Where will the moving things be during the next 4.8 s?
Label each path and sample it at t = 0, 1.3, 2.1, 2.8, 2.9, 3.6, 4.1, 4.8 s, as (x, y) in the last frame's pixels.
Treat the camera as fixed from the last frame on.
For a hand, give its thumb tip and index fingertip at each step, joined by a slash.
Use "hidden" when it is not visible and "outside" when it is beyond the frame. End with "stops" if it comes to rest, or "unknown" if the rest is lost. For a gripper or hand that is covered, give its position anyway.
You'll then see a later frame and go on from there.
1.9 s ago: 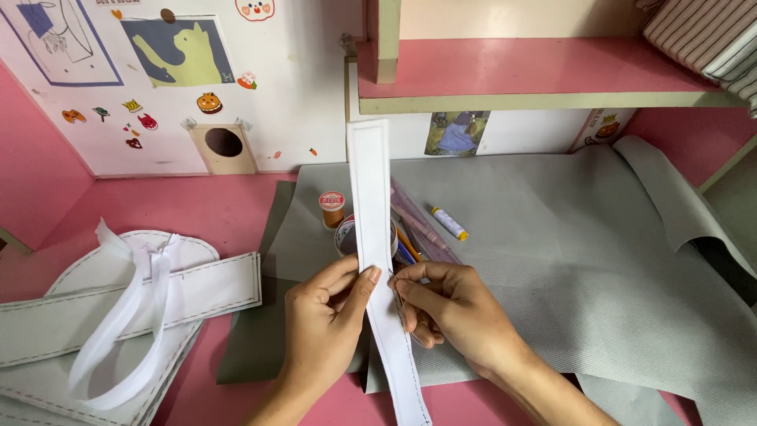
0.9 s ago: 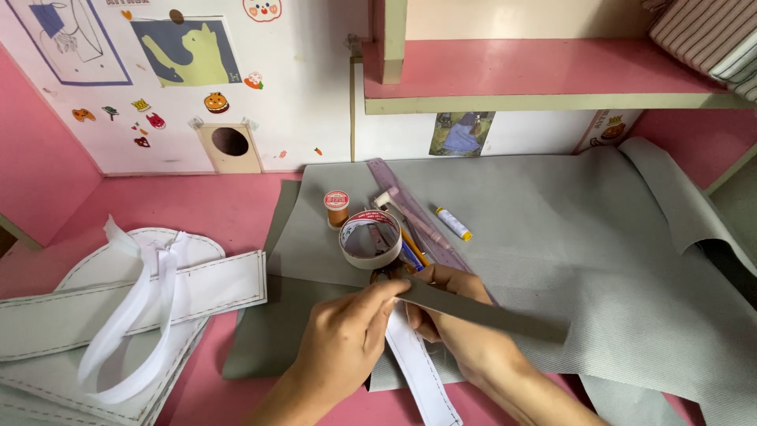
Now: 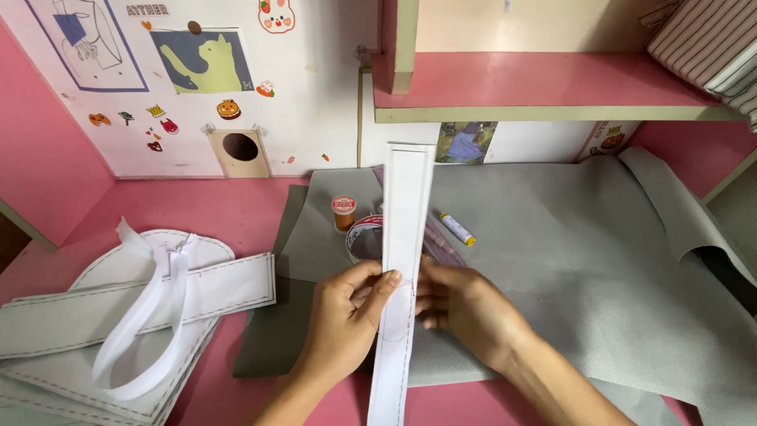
long white and grey fabric strip: (400, 289) (391, 285) (377, 287) (387, 283) (388, 284) (389, 284) (388, 285) (394, 286)
sewing needle with thread: hidden (492, 221) (400, 277) (398, 283) stops
left hand: (398, 278)/(400, 289) (389, 279)/(401, 288) (379, 269)/(380, 281) (386, 276)/(388, 285) (387, 276)/(389, 286) (388, 276)/(392, 283) (387, 274)/(393, 277) (394, 280)/(398, 283)
right hand: (428, 260)/(414, 281) (499, 215)/(496, 230) (406, 289)/(399, 292) (403, 285)/(406, 300) (402, 286)/(405, 300) (405, 283)/(403, 299) (404, 284)/(402, 299) (406, 285)/(409, 301)

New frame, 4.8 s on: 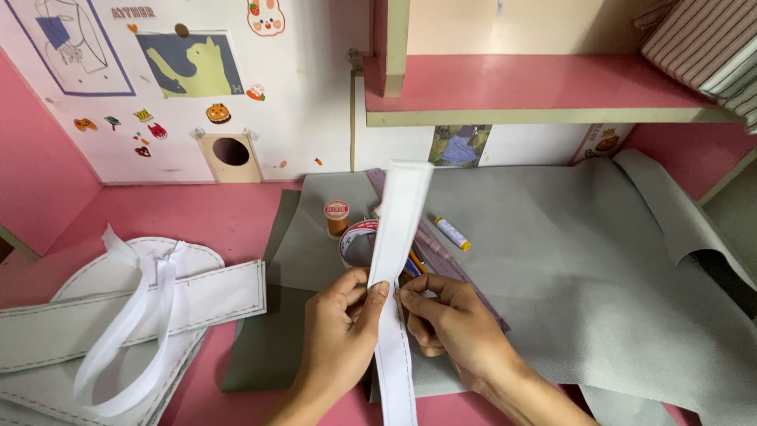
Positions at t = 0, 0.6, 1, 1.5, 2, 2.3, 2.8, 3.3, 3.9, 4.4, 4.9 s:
long white and grey fabric strip: (388, 292) (385, 289) (363, 285) (378, 293) (381, 281) (383, 281) (385, 282) (384, 281) (386, 286) (385, 277) (394, 290)
sewing needle with thread: (397, 292) (392, 290) (388, 289) (404, 274) (393, 288) (394, 287) (396, 288) (395, 287) (396, 290) (391, 280) hidden
left hand: (387, 286)/(392, 289) (382, 284)/(374, 297) (357, 268)/(354, 284) (391, 296)/(382, 252) (387, 290)/(395, 274) (387, 288)/(378, 287) (387, 290)/(378, 290) (388, 289)/(379, 290) (389, 294)/(380, 296) (374, 291)/(378, 286) (388, 291)/(412, 271)
right hand: (400, 291)/(403, 307) (397, 291)/(395, 302) (394, 291)/(398, 306) (411, 282)/(392, 277) (406, 295)/(390, 300) (406, 291)/(388, 303) (405, 291)/(394, 311) (405, 291)/(395, 310) (405, 293)/(391, 312) (399, 290)/(392, 307) (414, 288)/(402, 295)

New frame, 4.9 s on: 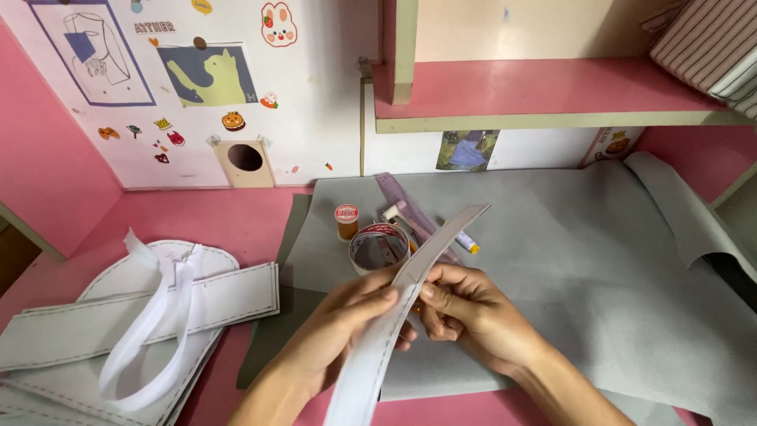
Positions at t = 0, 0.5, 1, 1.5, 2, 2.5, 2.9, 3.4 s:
long white and grey fabric strip: (405, 291) (397, 298) (398, 300) (393, 303) (382, 290) (358, 277) (388, 297) (388, 295)
sewing needle with thread: hidden hidden hidden hidden (439, 252) (403, 284) (402, 292) (400, 297)
left hand: (398, 292)/(422, 272) (401, 293)/(403, 273) (400, 299)/(406, 294) (392, 302)/(396, 297) (378, 278)/(382, 271) (352, 260)/(353, 273) (389, 283)/(391, 286) (390, 284)/(391, 282)
right hand: (423, 290)/(412, 296) (411, 299)/(416, 271) (421, 304)/(419, 309) (409, 321)/(397, 309) (446, 255)/(429, 261) (413, 286)/(397, 299) (416, 288)/(411, 285) (408, 303)/(403, 309)

